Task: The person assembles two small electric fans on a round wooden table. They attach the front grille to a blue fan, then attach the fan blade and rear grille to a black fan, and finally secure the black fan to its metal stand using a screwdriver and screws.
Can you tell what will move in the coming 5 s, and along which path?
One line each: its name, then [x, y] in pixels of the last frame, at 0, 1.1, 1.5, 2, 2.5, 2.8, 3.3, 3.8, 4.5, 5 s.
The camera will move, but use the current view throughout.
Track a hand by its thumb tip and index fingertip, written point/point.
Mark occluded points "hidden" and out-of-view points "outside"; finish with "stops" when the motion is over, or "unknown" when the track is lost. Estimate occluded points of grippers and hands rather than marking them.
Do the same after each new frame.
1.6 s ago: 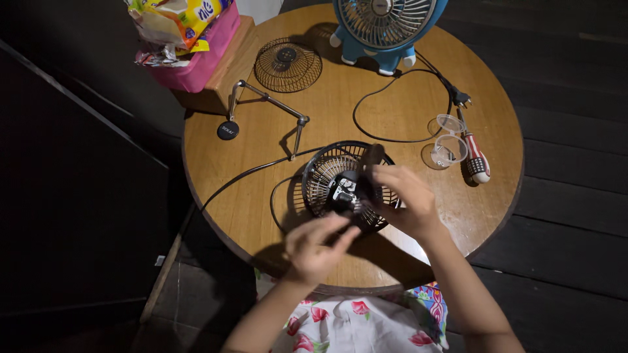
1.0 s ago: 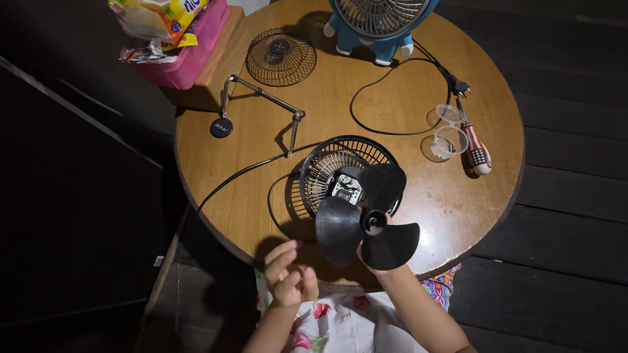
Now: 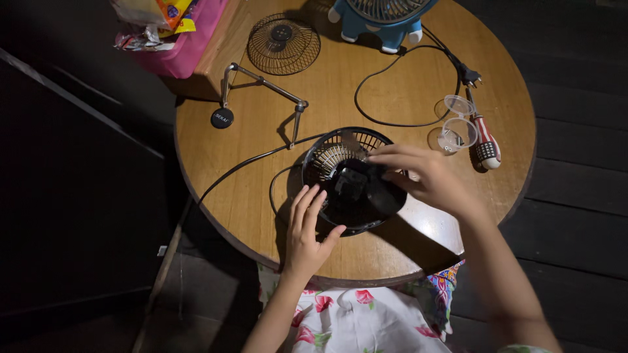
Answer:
black three-blade fan propeller: [375, 176] [350, 179] [353, 179] [351, 177] [356, 179] [358, 180] [387, 150] [351, 174] [356, 172] [358, 172]
black round fan housing with motor and cord: [351, 180] [353, 178] [353, 179] [353, 176] [355, 178] [355, 178] [353, 177] [332, 159] [341, 164] [340, 163]
left hand: [342, 225]/[323, 192] [345, 224]/[323, 190] [345, 225]/[323, 191] [347, 225]/[323, 190] [346, 226]/[318, 191] [342, 222]/[310, 187] [327, 196]/[297, 150] [320, 190]/[319, 176] [329, 203]/[342, 207] [333, 200]/[345, 206]
right hand: [391, 179]/[377, 160] [364, 173]/[346, 162] [367, 176]/[349, 164] [361, 180]/[351, 163] [358, 163]/[355, 157] [358, 168]/[357, 161] [396, 158]/[391, 148] [369, 179]/[360, 178] [362, 183]/[360, 177] [359, 186]/[359, 183]

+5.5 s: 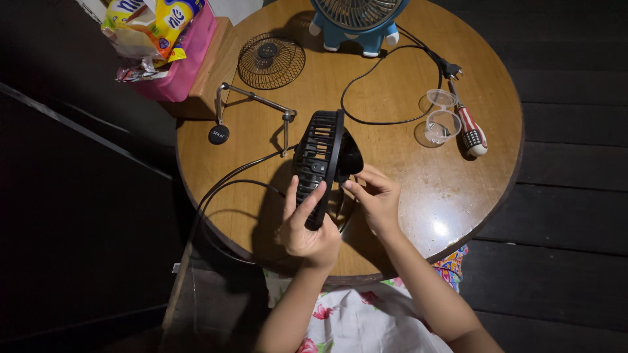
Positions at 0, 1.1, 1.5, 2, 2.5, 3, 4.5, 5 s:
black three-blade fan propeller: [345, 169] [336, 175] [333, 174] [330, 176] [328, 177] [334, 167] stops
black round fan housing with motor and cord: [320, 169] [331, 170] stops
round black wire fan grille: [271, 60] [271, 60] [271, 60] [271, 60] [271, 60] [271, 60] [282, 52] [318, 95]
left hand: [318, 197]/[314, 193] [308, 201]/[272, 161] [301, 198]/[276, 162] [302, 199]/[278, 167] [284, 196]/[266, 167] [249, 117]/[233, 97] [277, 65]/[270, 42] [287, 109]/[295, 92]
right hand: [347, 185]/[349, 170] [354, 186]/[343, 171] [347, 180]/[329, 170] [338, 180]/[331, 171] [328, 171]/[341, 158] [397, 124]/[391, 128] [379, 130]/[380, 128] [400, 119]/[386, 118]

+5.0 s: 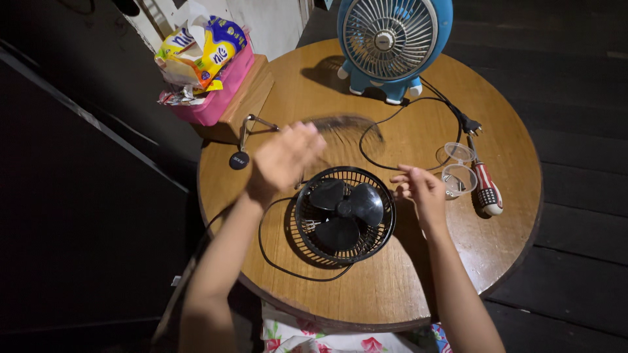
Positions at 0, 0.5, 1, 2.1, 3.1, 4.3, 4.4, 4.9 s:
black three-blade fan propeller: [344, 209] [344, 209] [365, 222] [380, 225] [380, 226] [381, 230] [379, 229] [377, 238]
black round fan housing with motor and cord: [345, 214] [345, 214] [367, 222] [377, 226] [380, 228] [380, 231] [380, 231] [377, 240]
round black wire fan grille: [339, 142] [376, 215] [385, 225] [383, 226] [376, 221] [377, 224] [376, 223] [376, 230]
left hand: [309, 151]/[319, 138] [346, 263]/[353, 207] [358, 274]/[320, 228] [363, 276]/[327, 226] [356, 271]/[330, 225] [335, 242]/[332, 221] [335, 243]/[332, 222] [335, 244]/[322, 216]
right hand: [414, 169]/[401, 166] [422, 185]/[404, 163] [416, 189]/[406, 170] [407, 193]/[402, 186] [403, 188]/[400, 182] [400, 192]/[400, 184] [399, 192]/[399, 184] [387, 198]/[387, 194]

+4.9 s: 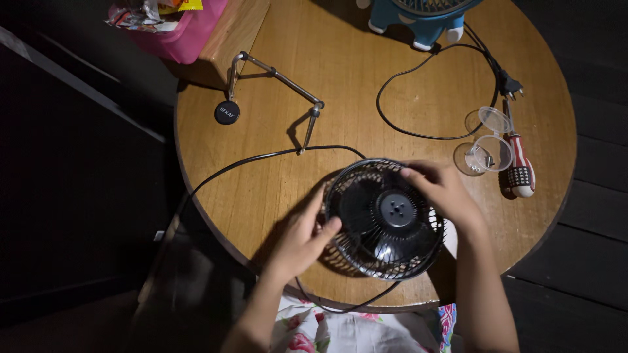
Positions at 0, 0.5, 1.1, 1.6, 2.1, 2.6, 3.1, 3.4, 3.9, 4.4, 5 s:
black three-blade fan propeller: [385, 216] [371, 218] [372, 212] [373, 213] [364, 219] [365, 220] [370, 212] [371, 208] [375, 203] stops
black round fan housing with motor and cord: [384, 218] [371, 218] [372, 209] [373, 213] [364, 219] [365, 219] [370, 212] [371, 208] [373, 203] stops
round black wire fan grille: [391, 215] [375, 225] [373, 221] [376, 219] [365, 223] [367, 224] [373, 217] [375, 210] [380, 203] [380, 202] [383, 208]
left hand: [340, 225]/[324, 188] [354, 228]/[337, 154] [350, 227]/[338, 151] [359, 223]/[336, 156] [362, 202]/[354, 163] [345, 187]/[339, 148] [336, 232]/[318, 162] [323, 232]/[321, 171] [322, 215]/[319, 172] [331, 229]/[326, 173] [328, 227]/[323, 174]
right hand: [403, 174]/[401, 167] [402, 180]/[388, 166] [402, 180]/[387, 153] [403, 179]/[381, 155] [387, 184]/[371, 164] [390, 183]/[373, 163] [397, 177]/[379, 159] [401, 171]/[385, 155] [408, 164]/[387, 150] [407, 163]/[389, 148] [411, 180]/[390, 147]

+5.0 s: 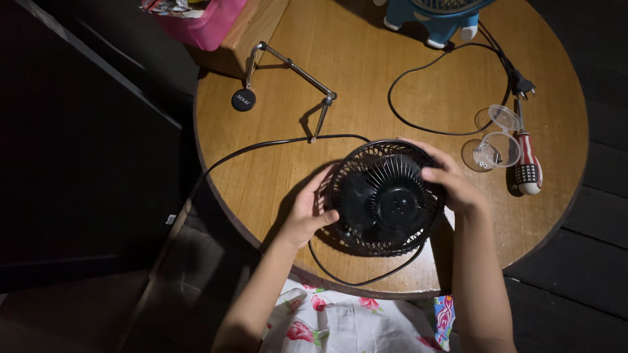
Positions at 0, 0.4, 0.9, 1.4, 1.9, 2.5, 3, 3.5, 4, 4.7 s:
black three-blade fan propeller: [388, 199] [390, 197] [387, 205] [382, 201] [383, 203] [379, 201] [382, 200] [380, 200] [375, 201] [374, 200]
round black wire fan grille: [394, 201] [395, 199] [392, 213] [388, 203] [392, 208] [392, 205] [392, 204] [390, 203] [382, 205] [379, 204]
left hand: [339, 215]/[338, 166] [341, 213]/[339, 165] [337, 231]/[342, 178] [326, 205]/[331, 178] [333, 211]/[333, 177] [343, 225]/[334, 175] [342, 241]/[332, 176] [342, 242]/[327, 178] [346, 244]/[330, 176] [358, 233]/[326, 175]
right hand: [424, 176]/[404, 143] [421, 169]/[405, 143] [422, 187]/[408, 145] [405, 171]/[403, 144] [407, 173]/[409, 153] [398, 269]/[389, 172] [396, 257]/[389, 176] [400, 253]/[391, 173] [387, 251]/[382, 176] [385, 244]/[380, 173]

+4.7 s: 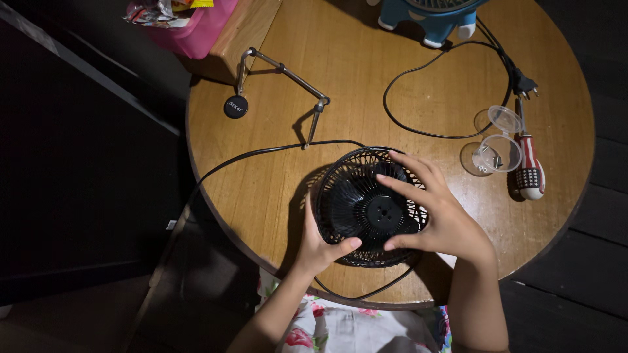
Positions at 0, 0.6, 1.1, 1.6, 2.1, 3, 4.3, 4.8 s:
black three-blade fan propeller: [373, 206] [372, 209] [375, 211] [379, 217] [362, 206] [327, 187] [354, 194] [347, 213]
black round fan housing with motor and cord: [373, 206] [372, 207] [375, 209] [379, 214] [364, 206] [330, 187] [356, 193] [348, 213]
round black wire fan grille: [379, 211] [378, 214] [382, 217] [386, 226] [362, 213] [321, 193] [348, 202] [342, 220]
left hand: [357, 241]/[324, 179] [355, 241]/[320, 182] [358, 249]/[322, 184] [365, 259]/[327, 188] [337, 246]/[319, 187] [305, 231]/[287, 195] [284, 199]/[251, 163] [351, 196]/[338, 153]
right hand: [385, 252]/[378, 179] [403, 190]/[404, 153] [405, 189]/[400, 152] [414, 184]/[404, 160] [474, 160]/[414, 144] [389, 214]/[379, 151] [386, 218]/[426, 131] [390, 188]/[365, 168]

